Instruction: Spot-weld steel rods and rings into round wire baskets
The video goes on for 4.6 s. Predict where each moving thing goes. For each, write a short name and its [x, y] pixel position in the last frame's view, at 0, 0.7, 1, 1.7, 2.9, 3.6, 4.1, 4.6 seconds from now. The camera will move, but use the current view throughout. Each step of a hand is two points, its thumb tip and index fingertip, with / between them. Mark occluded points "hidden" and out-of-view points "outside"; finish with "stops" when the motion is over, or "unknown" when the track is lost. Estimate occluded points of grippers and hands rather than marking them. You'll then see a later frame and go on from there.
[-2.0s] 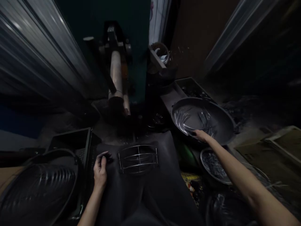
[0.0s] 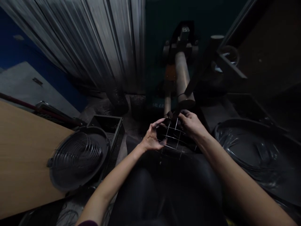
round wire basket: [173, 141] [174, 130] [172, 131] [173, 133] [173, 133] [168, 132] stops
curved steel rod: [177, 123] [175, 120] [174, 119] [197, 117] [197, 117] [170, 118] [168, 115] [168, 119]
curved steel rod: hidden hidden hidden hidden [223, 131] [179, 120] [172, 120] [174, 122]
left hand: [166, 140]/[162, 120] [165, 130]/[161, 109] [165, 130]/[160, 108] unknown
right hand: [174, 110]/[177, 113] [174, 106]/[178, 110] [173, 105]/[178, 109] [245, 156]/[243, 153] [216, 132]/[211, 136] [179, 101]/[180, 104] [174, 103]/[178, 103] [177, 98]/[180, 102]

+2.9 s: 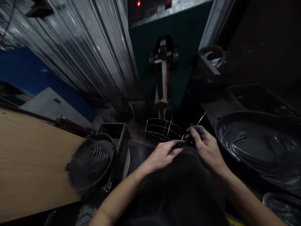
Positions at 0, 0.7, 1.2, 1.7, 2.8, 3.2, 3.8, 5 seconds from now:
round wire basket: [164, 133] [161, 132] [161, 131] [160, 131] [163, 177] [167, 179] [165, 182] [166, 174]
curved steel rod: [171, 121] [156, 119] [155, 117] [156, 120] [162, 141] [173, 144] [165, 141] [161, 146]
curved steel rod: [197, 124] [167, 120] [162, 120] [164, 122] [166, 142] [178, 144] [172, 140] [171, 149]
left hand: [179, 148]/[182, 143] [151, 129]/[142, 114] [150, 127]/[141, 112] [149, 127]/[141, 109] [145, 160]/[147, 144] [174, 155]/[177, 147] [168, 148]/[172, 147] [171, 134]/[176, 133]
right hand: [189, 126]/[189, 130] [163, 104]/[166, 106] [161, 105]/[166, 105] [163, 101]/[167, 103] [180, 141]/[178, 140] [172, 131]/[173, 135] [165, 165]/[163, 161] [160, 180]/[158, 167]

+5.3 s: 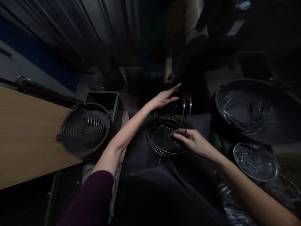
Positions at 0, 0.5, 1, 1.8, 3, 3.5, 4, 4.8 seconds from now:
round wire basket: [166, 136] [164, 137] [170, 112] [171, 90] [168, 93] [167, 92] [172, 109] [185, 152]
curved steel rod: [184, 105] [183, 107] [184, 78] hidden hidden hidden hidden [195, 102]
curved steel rod: [190, 105] [189, 107] [191, 77] hidden hidden hidden hidden [198, 104]
left hand: [175, 99]/[181, 87] [160, 144]/[165, 129] [168, 117]/[163, 99] [168, 94]/[160, 70] [162, 91]/[148, 68] [163, 89]/[152, 69] [153, 110]/[156, 89] [176, 105]/[174, 114]
right hand: [170, 133]/[169, 135] [169, 127]/[172, 127] [177, 85]/[181, 88] [176, 63]/[181, 66] [175, 61]/[180, 63] [173, 60]/[179, 61] unknown

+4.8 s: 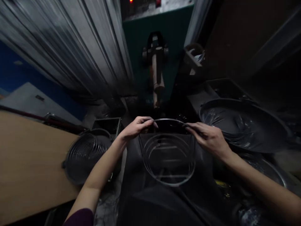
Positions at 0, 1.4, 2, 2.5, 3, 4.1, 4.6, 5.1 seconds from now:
round wire basket: [168, 157] [171, 164] [171, 160] [170, 159] [168, 157] [170, 157] [148, 134] [146, 123]
curved steel rod: [168, 120] [158, 108] [158, 107] [158, 107] [160, 106] [172, 105] [157, 97] [163, 114]
curved steel rod: [170, 121] [159, 109] [160, 107] [160, 108] [161, 107] [173, 107] [158, 99] [165, 121]
left hand: [155, 123]/[157, 129] [153, 111]/[154, 112] [153, 109]/[154, 109] [152, 109]/[153, 110] [151, 109]/[152, 111] [138, 147]/[147, 152] [135, 134]/[135, 139] [137, 122]/[136, 121]
right hand: [186, 130]/[180, 126] [172, 114]/[165, 108] [171, 112]/[166, 106] [169, 110]/[166, 107] [169, 109]/[169, 109] [193, 117]/[188, 119] [249, 163]/[249, 160] [250, 168]/[262, 174]

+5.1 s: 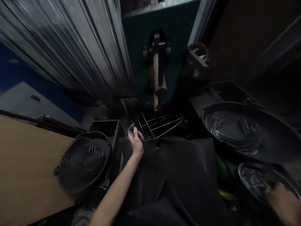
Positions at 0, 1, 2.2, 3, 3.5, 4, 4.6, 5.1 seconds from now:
round wire basket: [146, 129] [141, 127] [143, 125] [142, 125] [141, 123] [145, 132] [151, 141] [146, 137]
curved steel rod: [165, 119] [157, 115] [156, 115] [154, 112] [154, 111] [156, 116] [159, 122] [164, 126]
curved steel rod: [167, 127] [160, 120] [158, 120] [156, 121] [156, 121] [161, 128] [167, 136] [167, 131]
short steel pin: hidden [172, 133] [161, 114] [160, 113] [161, 112] hidden hidden hidden
left hand: [136, 127]/[135, 126] [129, 123]/[130, 122] [131, 119]/[133, 121] [131, 116]/[133, 120] [130, 114]/[130, 121] [142, 140]/[141, 133] [136, 133]/[139, 137] [135, 131]/[138, 131]
right hand: [262, 184]/[278, 192] [170, 131]/[173, 132] [160, 115]/[164, 117] [159, 112]/[163, 114] [167, 118]/[169, 120] [152, 124]/[153, 125] [193, 163]/[189, 157] [247, 169]/[246, 172]

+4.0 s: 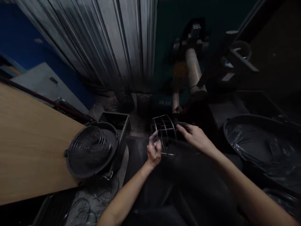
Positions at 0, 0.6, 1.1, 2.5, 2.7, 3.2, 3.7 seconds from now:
round wire basket: [164, 133] [166, 143] [164, 139] [166, 132] [160, 131] [158, 128] [158, 128]
curved steel rod: [177, 118] [178, 125] [185, 130] [189, 128] [181, 125] [179, 122] [177, 119]
curved steel rod: [181, 131] [186, 141] [189, 137] [192, 137] [183, 133] [182, 129] [179, 125]
short steel pin: hidden hidden hidden hidden hidden [194, 127] [186, 120]
left hand: [159, 141]/[157, 133] [151, 132]/[153, 136] [153, 130]/[154, 130] [157, 126]/[158, 123] [151, 125]/[152, 122] [148, 123]/[150, 120] [147, 119]/[149, 117]
right hand: [177, 127]/[174, 128] [214, 177]/[208, 169] [279, 197]/[276, 200] [280, 210]/outside [297, 214]/outside [194, 127]/[194, 128] [186, 121]/[188, 123]

